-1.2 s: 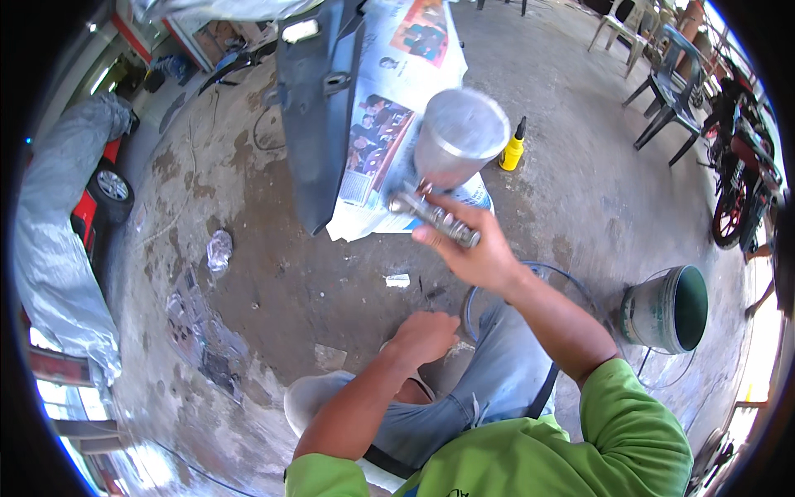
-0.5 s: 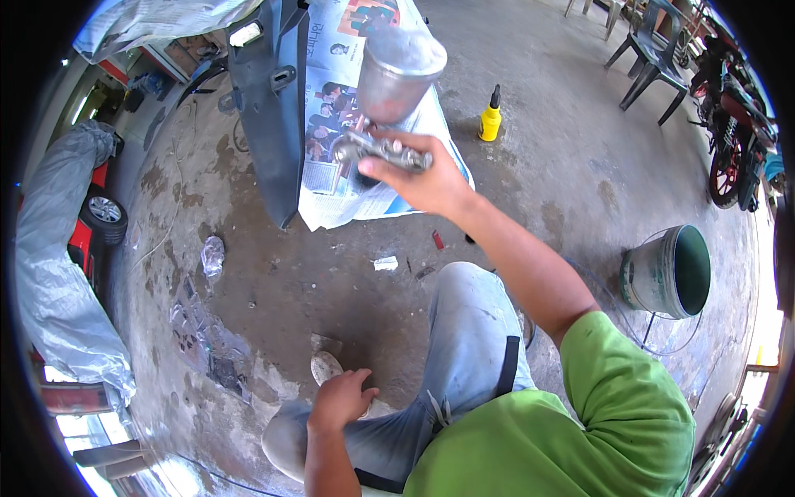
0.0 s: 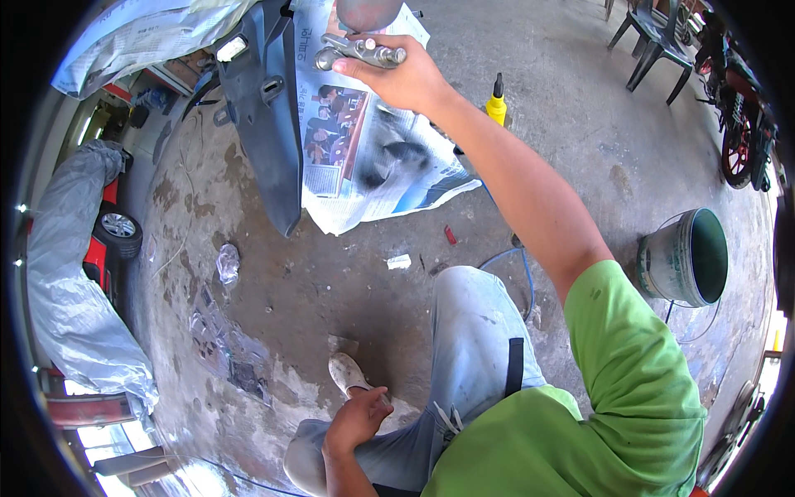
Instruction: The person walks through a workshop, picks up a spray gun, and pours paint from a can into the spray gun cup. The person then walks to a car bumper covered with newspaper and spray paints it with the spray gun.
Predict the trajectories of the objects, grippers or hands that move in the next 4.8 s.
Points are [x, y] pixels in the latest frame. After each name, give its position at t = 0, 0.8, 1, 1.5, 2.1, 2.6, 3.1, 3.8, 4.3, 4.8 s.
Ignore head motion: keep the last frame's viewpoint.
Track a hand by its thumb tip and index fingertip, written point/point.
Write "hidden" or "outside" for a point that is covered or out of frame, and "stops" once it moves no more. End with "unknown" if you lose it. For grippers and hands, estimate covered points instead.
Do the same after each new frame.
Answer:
metal spray gun with cup: [363, 42] [352, 36] [363, 82] [367, 201] [297, 286] [264, 297] [273, 299] [220, 239] [188, 174] [163, 117]
blue air hose: [519, 251] [509, 223] [503, 225] [495, 247] hidden hidden [277, 320] [196, 292] [166, 201] [164, 159]
left hand: [389, 407]/[384, 391] [399, 410]/[390, 394] [399, 407]/[391, 391] [393, 390]/[389, 368] [373, 410]/[373, 401] [276, 471]/[277, 460] [235, 459]/[240, 449] [170, 369]/[173, 346] [161, 333]/[171, 318] [153, 312]/[166, 301]
right hand: [331, 72]/[345, 56] [331, 62]/[337, 42] [347, 120]/[350, 83] [361, 251]/[354, 213] [279, 319]/[292, 276] [250, 294]/[272, 272] [258, 281]/[280, 275] [212, 217]/[230, 220] [189, 149]/[204, 155] [170, 98]/[179, 96]

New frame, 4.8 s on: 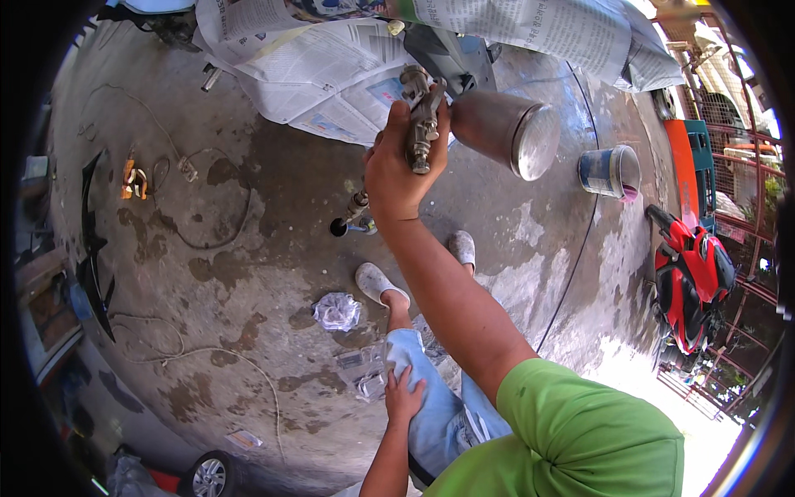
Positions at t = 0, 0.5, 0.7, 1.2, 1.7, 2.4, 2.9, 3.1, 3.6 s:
metal spray gun with cup: [442, 122] [473, 150] [485, 168] [507, 183] [516, 181] [482, 154] [461, 112] [454, 96] [448, 254]
blue air hose: [358, 227] [406, 209] [420, 204] [437, 196] [450, 191] [457, 186] [465, 181] [459, 174] hidden
right hand: [398, 106]/[429, 91] [437, 132]/[460, 123] [453, 152]/[472, 144] [486, 170]/[502, 167] [496, 168]/[509, 165] [446, 143]/[470, 132] [418, 98]/[454, 83] [407, 87]/[438, 71] [398, 267]/[424, 233]

